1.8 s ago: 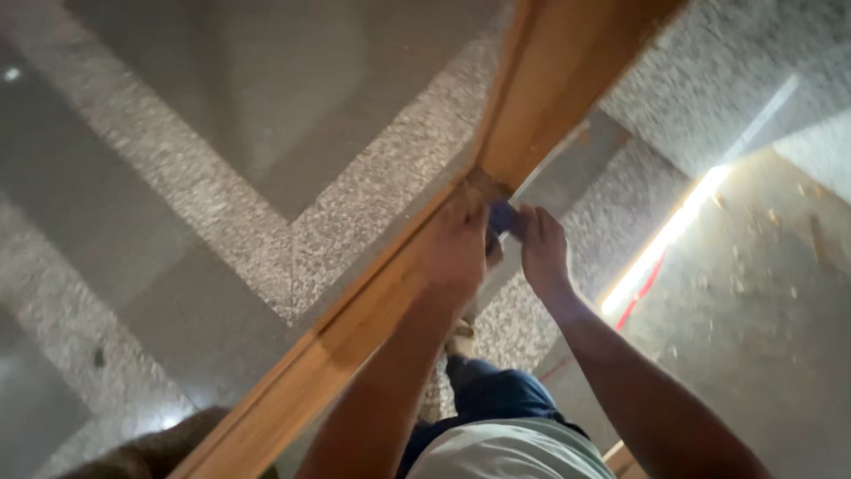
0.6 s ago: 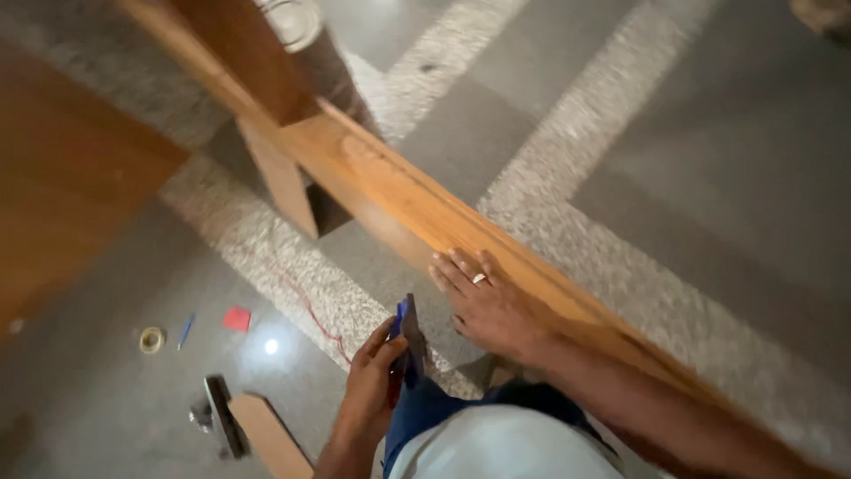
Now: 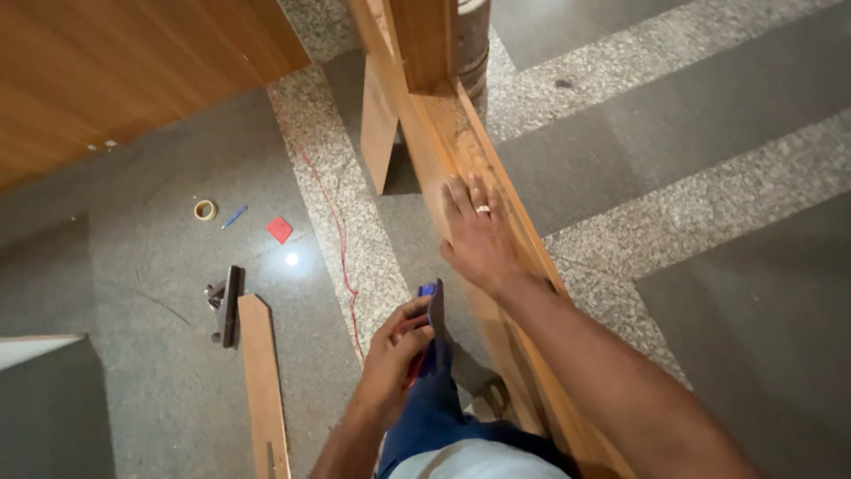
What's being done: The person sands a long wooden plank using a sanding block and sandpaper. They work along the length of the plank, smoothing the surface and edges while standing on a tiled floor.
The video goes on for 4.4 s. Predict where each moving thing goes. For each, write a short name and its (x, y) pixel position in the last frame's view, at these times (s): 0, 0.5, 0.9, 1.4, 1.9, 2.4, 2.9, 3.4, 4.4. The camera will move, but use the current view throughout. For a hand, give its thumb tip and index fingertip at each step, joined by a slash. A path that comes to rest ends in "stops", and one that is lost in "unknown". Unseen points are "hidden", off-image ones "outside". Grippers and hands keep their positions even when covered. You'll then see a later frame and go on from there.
blue and red block plane: (423, 333) (417, 281) (469, 235) (467, 233) (442, 189) (462, 219) (418, 157) (407, 300) (398, 393)
left hand: (430, 332)/(435, 301) (442, 285)/(418, 250) (487, 242)/(457, 199) (491, 250)/(462, 218) (466, 204)/(437, 177) (482, 237)/(453, 202) (435, 162)/(407, 132) (419, 300)/(395, 272) (417, 402)/(391, 354)
right hand: (445, 242)/(447, 188) (440, 207)/(433, 165) (459, 239)/(447, 209) (473, 235)/(449, 211) (451, 182)/(428, 168) (455, 209)/(438, 182) (432, 134)/(417, 125) (422, 216)/(435, 161) (469, 347)/(473, 296)

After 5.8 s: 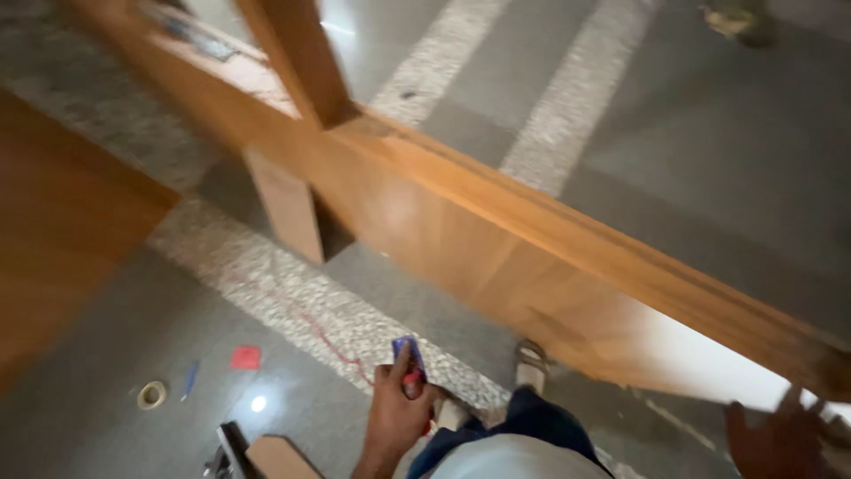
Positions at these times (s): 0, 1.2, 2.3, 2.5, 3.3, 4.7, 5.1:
blue and red block plane: (412, 381) (224, 338) (112, 86) (107, 112) (105, 42) outside (137, 7)
wide chisel with blue collar: (193, 33) (193, 33) (193, 33) (193, 33) (193, 33) (193, 33) (208, 43)
left hand: (432, 387)/(403, 346) (242, 335)/(203, 317) (102, 66)/(109, 69) (99, 89)/(103, 92) (90, 35)/(81, 12) (156, 40)/(175, 24) (183, 46)/(207, 33)
right hand: (730, 390)/(803, 378) (255, 150)/(247, 104) (270, 149)/(284, 120) (268, 151)/(282, 120) (282, 164)/(297, 133) (313, 134)/(343, 179) (345, 161)/(376, 195)

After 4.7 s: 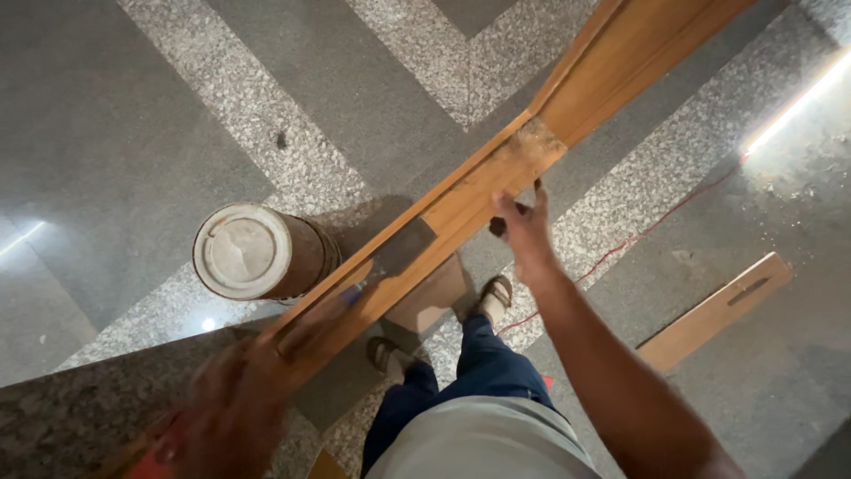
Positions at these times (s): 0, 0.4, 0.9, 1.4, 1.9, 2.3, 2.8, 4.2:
blue and red block plane: (157, 452) (197, 410) stops
wide chisel with blue collar: (359, 289) (370, 278) (447, 303) (463, 288) (460, 310) stops
left hand: (287, 379)/(275, 340) (339, 327)/(336, 282) (438, 337)/(431, 312) (456, 338)/(439, 299) (460, 362)/(458, 314) (478, 364)/(466, 316) (479, 361)/(466, 312) (479, 363)/(465, 309)
right hand: (501, 193)/(540, 186) (561, 160)/(588, 149) (511, 200)/(545, 178) (497, 219)/(534, 182) (482, 248)/(473, 243) (469, 244)/(455, 251) (464, 243)/(457, 244) (458, 246)/(454, 242)

